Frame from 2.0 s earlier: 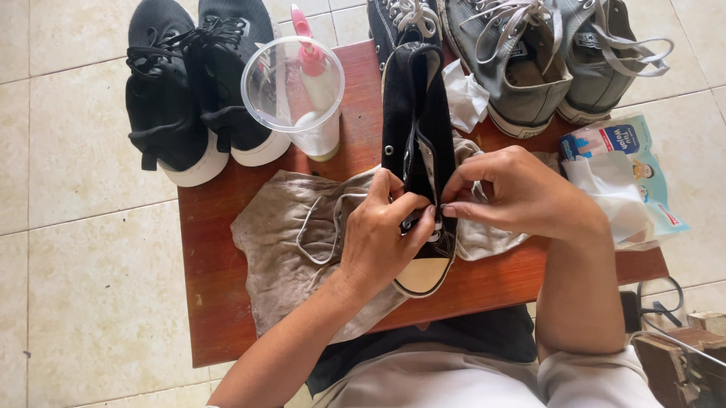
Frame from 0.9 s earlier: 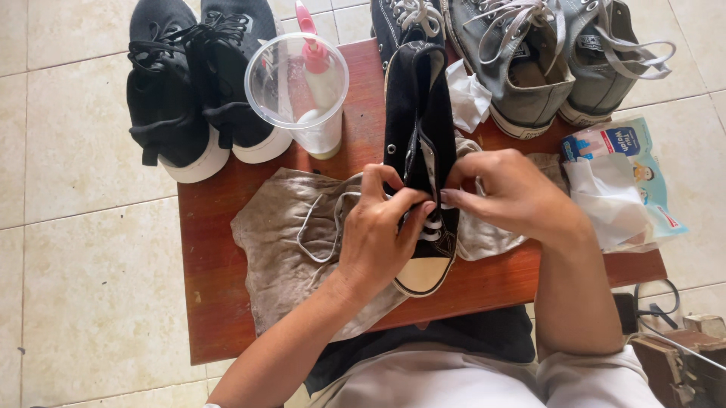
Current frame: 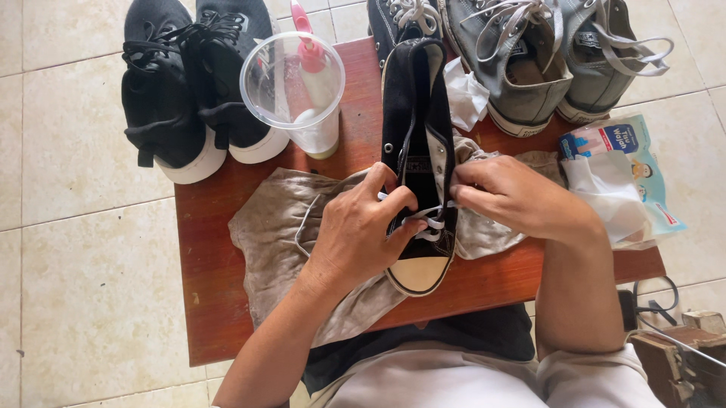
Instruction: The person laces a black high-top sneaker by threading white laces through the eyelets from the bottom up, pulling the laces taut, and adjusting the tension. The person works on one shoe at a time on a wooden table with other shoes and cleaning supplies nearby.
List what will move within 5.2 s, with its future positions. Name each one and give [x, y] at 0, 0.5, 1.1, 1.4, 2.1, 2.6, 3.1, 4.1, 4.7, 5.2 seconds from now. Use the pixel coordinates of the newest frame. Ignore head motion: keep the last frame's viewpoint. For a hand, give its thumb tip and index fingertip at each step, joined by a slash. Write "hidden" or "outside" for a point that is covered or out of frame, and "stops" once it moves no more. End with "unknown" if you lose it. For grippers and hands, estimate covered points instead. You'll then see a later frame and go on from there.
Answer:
left hand: [417, 225]/[410, 208] [430, 210]/[429, 205] [430, 207]/[421, 209] [428, 204]/[421, 205] [411, 195]/[396, 173] [401, 196]/[391, 164] [420, 209]/[419, 205] [394, 191]/[391, 166] [395, 192]/[397, 166] [367, 186]/[377, 164]
right hand: [452, 191]/[470, 203] [448, 209]/[449, 204] [433, 196]/[465, 210] [436, 195]/[471, 207] [470, 176]/[460, 185] [451, 170]/[439, 182] [427, 212]/[428, 227] [420, 188]/[416, 189] [416, 194]/[419, 195] [410, 192]/[404, 180]

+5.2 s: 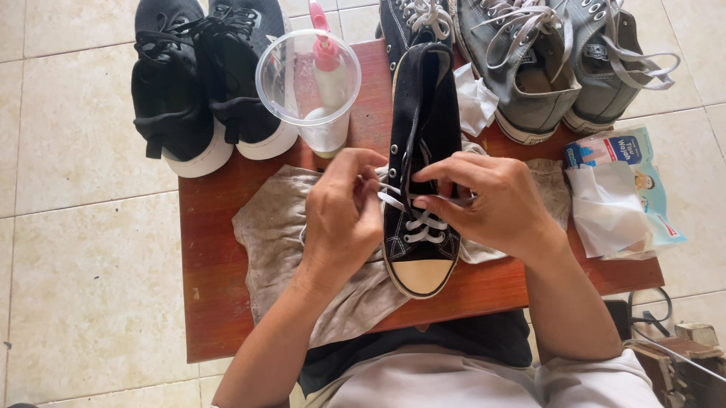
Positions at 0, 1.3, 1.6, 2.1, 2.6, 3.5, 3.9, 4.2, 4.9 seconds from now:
white shoelace: [425, 222] [426, 221] [425, 220] [426, 221] [425, 220] [426, 221] [429, 223] [428, 238] [408, 227]
left hand: [376, 187]/[387, 165] [387, 191]/[387, 188] [386, 199]/[383, 194] [379, 193]/[383, 179] [390, 196]/[382, 193] [391, 217]/[390, 201] [417, 230]/[414, 214] [428, 235]/[432, 211] [397, 204]/[420, 207]
right hand: [419, 195]/[414, 182] [435, 172]/[423, 177] [432, 171]/[422, 178] [429, 171]/[418, 177] [429, 172]/[429, 188] [429, 169]/[432, 188] [432, 176]/[430, 197] [427, 212]/[424, 228] [407, 251]/[401, 257]

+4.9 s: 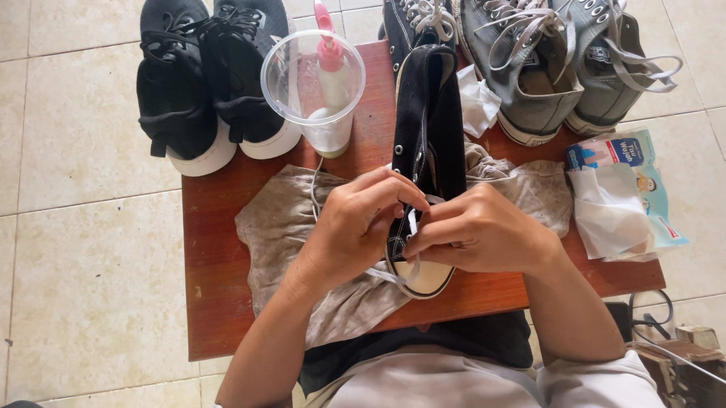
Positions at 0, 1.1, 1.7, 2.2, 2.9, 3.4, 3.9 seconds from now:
white shoelace: [413, 224] [430, 217] [429, 212] [430, 211] [428, 209] [429, 210] [435, 224]
left hand: [402, 202]/[425, 205] [424, 205]/[426, 190] [422, 220]/[429, 182] [414, 214]/[424, 209] [419, 215]/[426, 184] [413, 214]/[419, 207] [443, 214]/[444, 189]
right hand: [412, 248]/[405, 254] [476, 158]/[457, 171] [453, 190]/[440, 183] [478, 165]/[481, 153] [505, 133]/[501, 127] [508, 141]/[508, 134] [438, 203]/[452, 182]

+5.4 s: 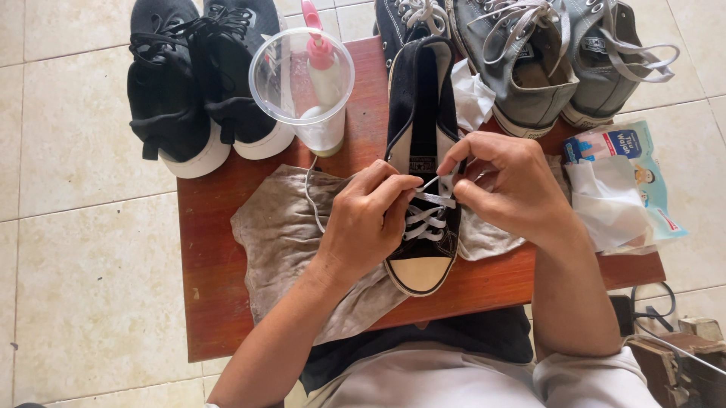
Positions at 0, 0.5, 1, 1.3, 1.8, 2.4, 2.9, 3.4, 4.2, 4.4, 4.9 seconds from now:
black high-top sneaker: [422, 167] [424, 166] [424, 169] [423, 171] [423, 172] [426, 172] [423, 169] [425, 168] [429, 196] stops
white shoelace: [427, 213] [430, 214] [434, 216] [437, 215] [434, 213] [444, 205] [436, 207] [431, 216] [439, 241] stops
left hand: [407, 186]/[422, 183] [418, 193]/[428, 187] [422, 194]/[429, 190] [432, 192]/[437, 189] [427, 195]/[430, 179] [427, 200]/[428, 198] [423, 201]/[426, 185] [403, 186]/[399, 179] [410, 209]/[404, 209] [414, 201]/[398, 198] [402, 198]/[388, 210]
right hand: [461, 181]/[445, 172] [461, 182]/[444, 175] [464, 184]/[449, 180] [456, 187]/[442, 163] [459, 192]/[455, 137] [569, 105]/[630, 67] [659, 94]/[666, 95] [442, 174]/[457, 181] [458, 209]/[469, 216] [468, 203]/[505, 203] [470, 222]/[481, 223]

